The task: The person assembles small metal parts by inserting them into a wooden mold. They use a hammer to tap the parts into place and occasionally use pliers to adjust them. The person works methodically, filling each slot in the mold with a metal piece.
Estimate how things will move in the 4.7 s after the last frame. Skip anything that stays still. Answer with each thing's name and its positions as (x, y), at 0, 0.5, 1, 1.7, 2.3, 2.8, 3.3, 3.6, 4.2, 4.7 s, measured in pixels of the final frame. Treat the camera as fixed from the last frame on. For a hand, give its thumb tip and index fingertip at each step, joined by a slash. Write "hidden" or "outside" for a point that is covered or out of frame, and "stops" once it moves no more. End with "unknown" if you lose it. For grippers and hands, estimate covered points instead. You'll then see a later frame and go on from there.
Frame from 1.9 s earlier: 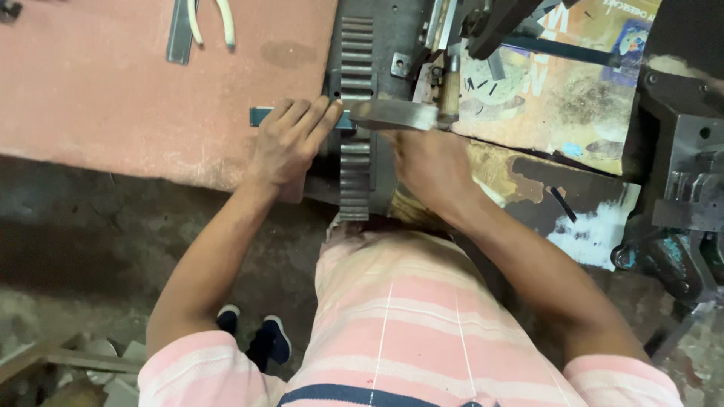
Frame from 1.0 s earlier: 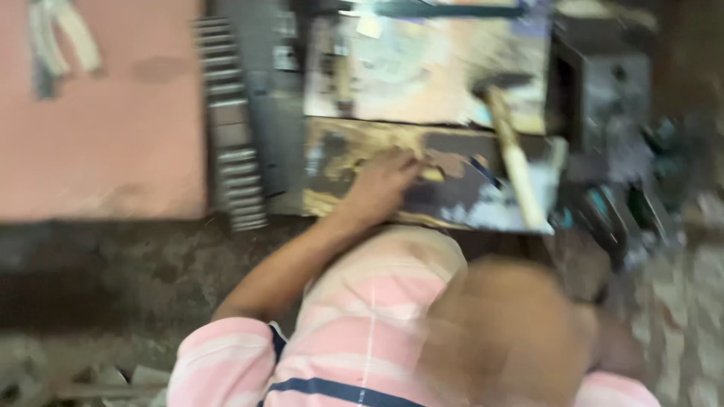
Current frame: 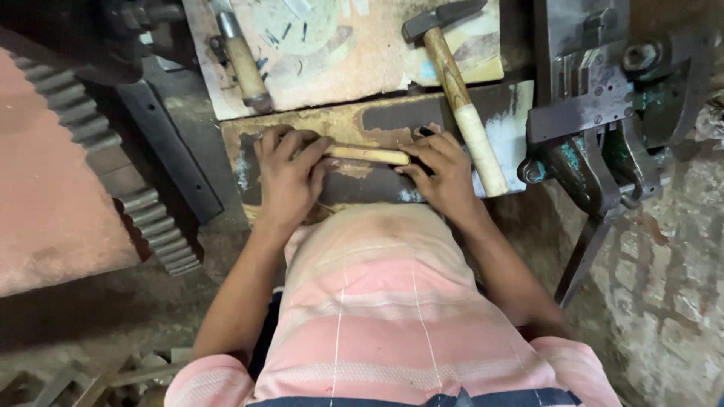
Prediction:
bent blue steel strip: (360, 159) (361, 154) (316, 219) (204, 287) (217, 311) (83, 347) outside outside outside outside
narrow yellow wooden insert: (362, 154) (361, 163) (318, 227) (212, 295) (226, 317) (89, 350) outside outside outside outside
left hand: (334, 161)/(330, 139) (331, 170)/(324, 149) (293, 262)/(282, 224) (227, 324)/(188, 302) (250, 324)/(201, 331) (143, 344)/(76, 363) outside outside outside outside
right hand: (399, 170)/(404, 148) (405, 170)/(412, 155) (378, 205)/(382, 184) (251, 271)/(237, 236) (226, 263)/(212, 258) (15, 297)/(39, 298) outside outside outside outside

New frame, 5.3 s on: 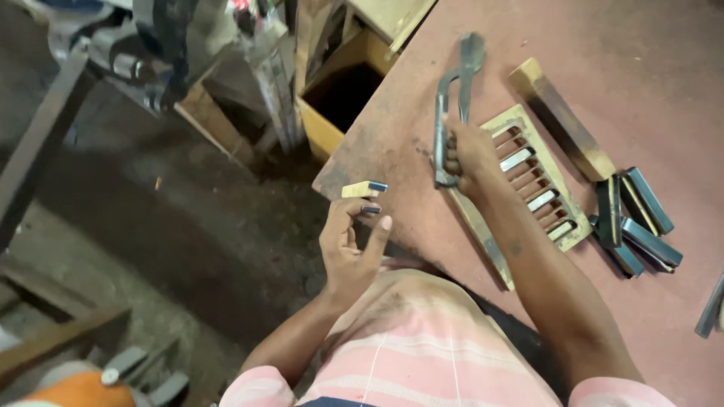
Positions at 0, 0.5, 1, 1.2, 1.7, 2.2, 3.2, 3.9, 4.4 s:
bent blue steel strip: (369, 199) (416, 183) (398, 94) (441, 4) (448, 68) (459, 84) (450, 85) (452, 83) (441, 76)
narrow yellow wooden insert: (360, 190) (402, 178) (407, 86) outside (424, 49) (435, 65) (420, 71) (413, 69) (428, 56)
large steel tin snips: (455, 102) (585, 132) (530, 115) (492, 114) (482, 116) (475, 123) (470, 126) (467, 129) (462, 134)
left hand: (386, 223)/(372, 208) (442, 241)/(431, 185) (405, 114)/(387, 88) (458, 16)/outside (471, 90)/(470, 61) (470, 95)/(471, 75) (473, 97)/(480, 72) (480, 94)/(484, 73) (486, 110)/(495, 84)
right hand: (444, 121)/(453, 136) (486, 205)/(468, 207) (480, 184)/(468, 171) (455, 179)/(444, 160) (451, 187)/(444, 158) (444, 188)/(432, 177) (445, 189)/(434, 172) (443, 185)/(432, 172) (413, 210)/(427, 167)

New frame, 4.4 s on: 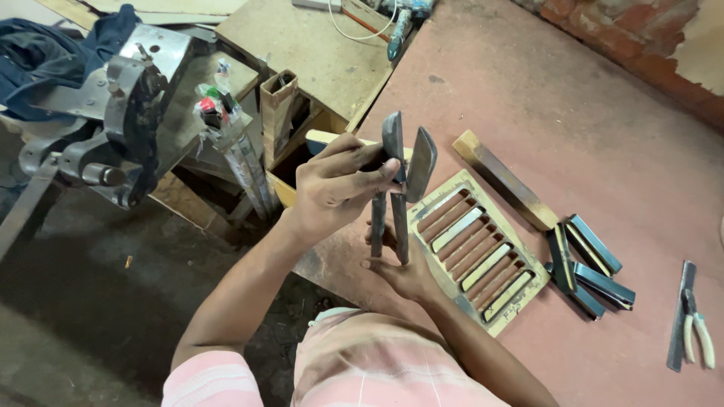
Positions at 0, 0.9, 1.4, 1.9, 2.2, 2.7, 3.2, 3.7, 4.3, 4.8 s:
bent blue steel strip: (353, 155) (347, 159) (353, 154) (351, 169) (351, 173) (371, 148) (297, 185) (325, 254) (368, 253) (457, 318)
narrow yellow wooden insert: (339, 140) (353, 149) (359, 143) (355, 159) (350, 162) (372, 140) (300, 186) (327, 251) (368, 255) (458, 316)
large steel tin snips: (398, 192) (395, 207) (397, 198) (399, 197) (388, 203) (374, 179) (436, 156) (429, 160) stops
left hand: (398, 180)/(397, 161) (388, 191)/(401, 173) (402, 197)/(407, 175) (396, 194)/(407, 176) (391, 191)/(395, 186) (370, 161)/(362, 163) (304, 192)/(291, 175) (326, 260)/(321, 243) (356, 255)/(365, 235) (453, 329)/(459, 304)
right hand: (363, 265)/(373, 223) (361, 270)/(373, 249) (383, 234)/(377, 218) (375, 237)/(375, 212) (361, 266)/(367, 221) (342, 231)/(361, 226) (391, 157)/(386, 166) (479, 122)/(476, 113) (399, 253)/(394, 217) (450, 330)/(465, 309)

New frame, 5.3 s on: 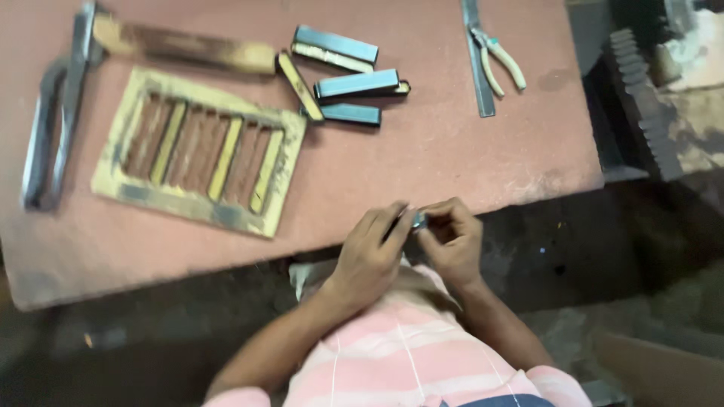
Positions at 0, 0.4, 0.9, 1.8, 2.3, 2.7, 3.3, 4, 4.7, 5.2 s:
bent blue steel strip: (412, 222) (440, 209) (434, 204) (466, 221) (498, 244) (475, 219) (422, 217) (486, 215) (492, 211) (457, 210)
narrow yellow wooden insert: (369, 210) (439, 205) (434, 202) (466, 216) (505, 248) (479, 223) (423, 226) (482, 217) (489, 213) (454, 212)
left hand: (397, 242)/(410, 205) (459, 217)/(466, 200) (454, 209)/(458, 194) (462, 230)/(459, 205) (513, 270)/(506, 238) (473, 257)/(464, 221) (428, 248)/(422, 223) (489, 227)/(483, 211) (497, 216)/(490, 204) (464, 219)/(455, 201)
right hand: (417, 224)/(426, 216) (476, 219)/(493, 197) (462, 216)/(472, 188) (492, 213)/(496, 196) (542, 206)/(507, 199) (516, 175)/(484, 163) (434, 214)/(434, 198) outside outside (695, 118)/(695, 136)

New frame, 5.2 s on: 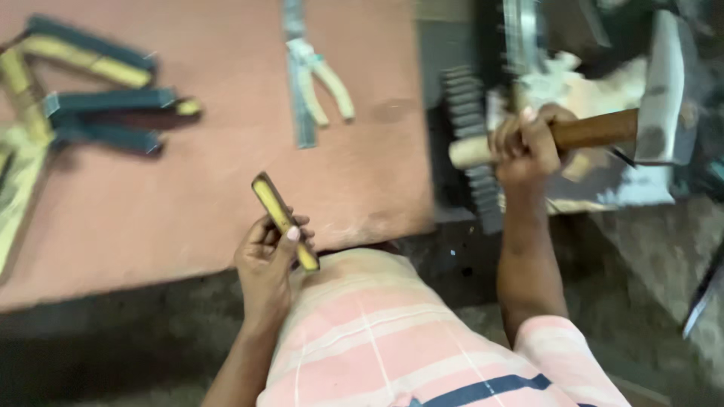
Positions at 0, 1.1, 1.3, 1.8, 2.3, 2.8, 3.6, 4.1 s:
hammer with white-wrapped handle: (588, 132) (217, 195) stops
bent blue steel strip: (288, 220) (168, 229) (194, 197) (224, 208) (139, 219) (112, 233) (102, 225) (126, 252)
narrow yellow wooden insert: (284, 223) (152, 233) (182, 199) (214, 209) (121, 224) (91, 254) (113, 241) (147, 203)
left hand: (294, 230)/(289, 209) (167, 249)/(168, 238) (117, 198)/(104, 190) outside (139, 254)/(138, 229) (105, 269)/(115, 251) (108, 259)/(102, 238) (92, 269)/(100, 254)
right hand: (522, 117)/(524, 137) (172, 216)/(175, 205) (196, 181)/(196, 173) (227, 199)/(226, 185) (152, 209)/(154, 197) (117, 231)/(121, 219) (131, 258)/(143, 223) (109, 274)/(116, 251)

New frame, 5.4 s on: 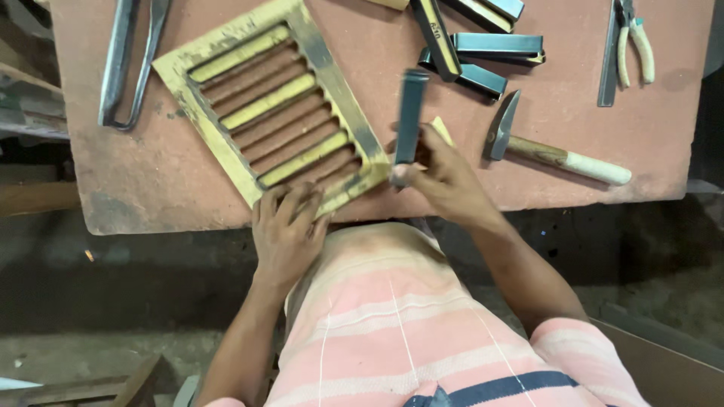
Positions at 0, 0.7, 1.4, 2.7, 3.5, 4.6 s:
bent blue steel strip: (408, 127) (331, 112) (266, 110) (274, 113) stops
narrow yellow wooden insert: (441, 131) (441, 131) (441, 131) (441, 131) (441, 131) (265, 100)
slotted yellow wooden mold: (271, 111) (253, 92) (249, 96) (258, 104) stops
long wooden striking block: (390, 3) (390, 3) (390, 3) outside (600, 148) (430, 108)
left hand: (325, 214)/(319, 190) (346, 185)/(337, 156) (249, 166)/(256, 138) (259, 171)/(254, 170) (394, 161)/(408, 134) (264, 142)/(253, 121)
right hand: (395, 169)/(393, 129) (371, 96)/(355, 81) (307, 81)/(281, 76) outside (498, 151)/(508, 133) (374, 149)/(384, 103)

